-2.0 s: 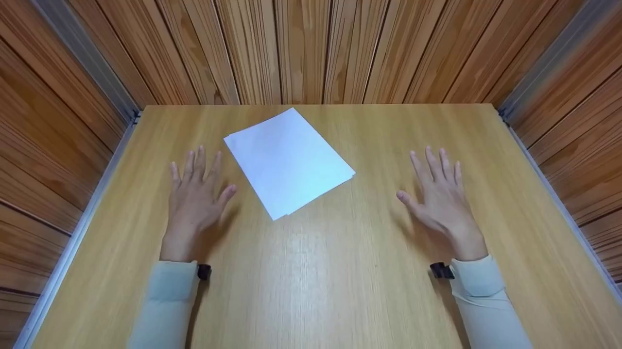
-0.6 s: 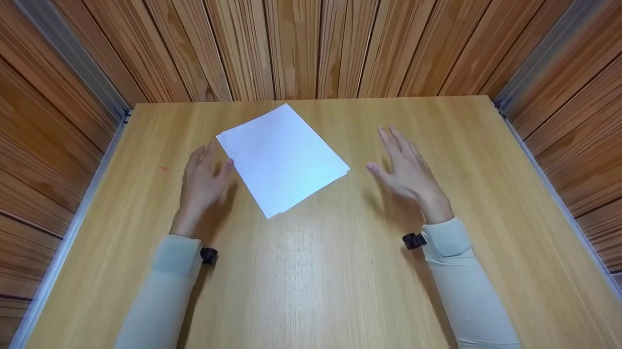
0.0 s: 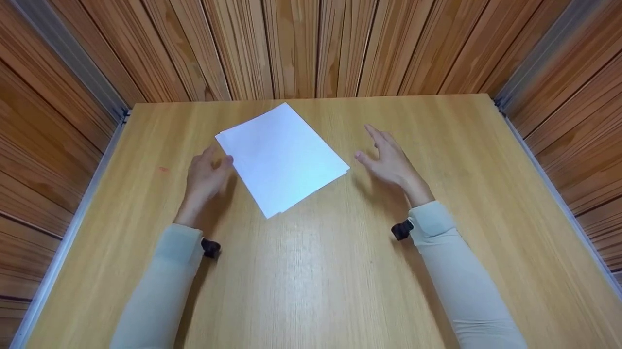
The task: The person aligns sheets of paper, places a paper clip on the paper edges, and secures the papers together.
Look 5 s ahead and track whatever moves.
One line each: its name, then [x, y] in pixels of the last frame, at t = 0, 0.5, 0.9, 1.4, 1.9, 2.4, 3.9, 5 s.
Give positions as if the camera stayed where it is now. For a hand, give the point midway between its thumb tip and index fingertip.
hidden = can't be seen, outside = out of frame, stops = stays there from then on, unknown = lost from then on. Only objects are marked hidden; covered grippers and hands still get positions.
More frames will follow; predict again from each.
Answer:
stack of white paper sheets: [282, 158] [282, 158] [282, 158] [282, 158] [282, 158] [282, 158] [290, 160] [303, 162]
left hand: [227, 152] [231, 151] [230, 145] [232, 143] [237, 145] [241, 148] [256, 153] [274, 148]
right hand: [365, 141] [353, 141] [344, 145] [336, 152] [330, 159] [329, 165] [334, 175] [349, 187]

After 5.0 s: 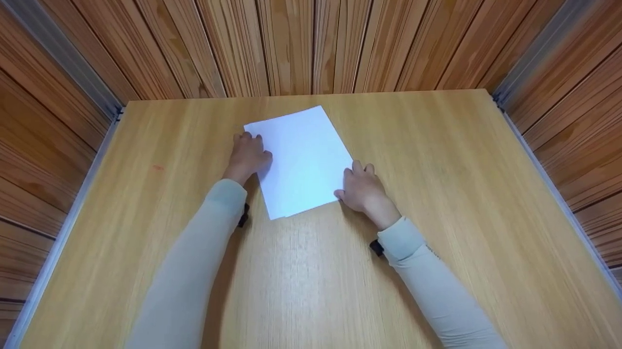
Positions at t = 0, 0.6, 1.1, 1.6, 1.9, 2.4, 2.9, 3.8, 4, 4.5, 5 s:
stack of white paper sheets: [299, 160] [306, 161] [309, 162] [312, 163] stops
left hand: [270, 146] [276, 143] [279, 142] [284, 143] [287, 142] [287, 142] [287, 142] [276, 144] [275, 147] [275, 156] [274, 153]
right hand: [346, 184] [349, 188] [350, 190] [353, 194] [354, 196] [354, 198] [355, 198] [364, 179] [371, 172] [378, 161] [377, 158]

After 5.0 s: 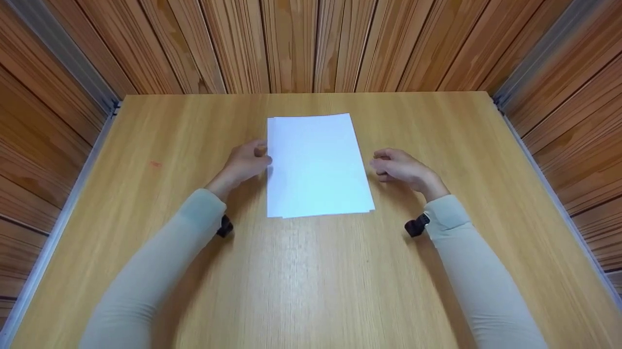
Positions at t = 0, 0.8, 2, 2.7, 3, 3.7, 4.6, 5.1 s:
right hand: [378, 159] [368, 157] [364, 157] [360, 152] [358, 151] [353, 151] stops

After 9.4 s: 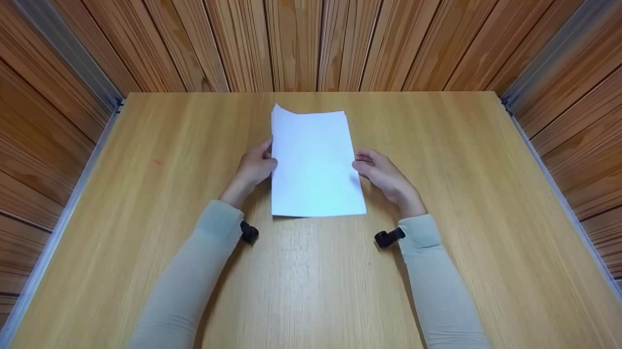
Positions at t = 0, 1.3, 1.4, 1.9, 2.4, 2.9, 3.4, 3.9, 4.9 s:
stack of white paper sheets: [314, 163] [314, 158] [314, 158] [315, 155] [317, 151] [320, 147] [323, 141] [325, 133] [326, 123]
left hand: [278, 147] [279, 143] [278, 143] [278, 140] [279, 136] [280, 134] [281, 130] [281, 127] [278, 121]
right hand: [360, 158] [362, 156] [362, 155] [363, 152] [366, 146] [371, 139] [374, 131] [379, 127] [382, 121]

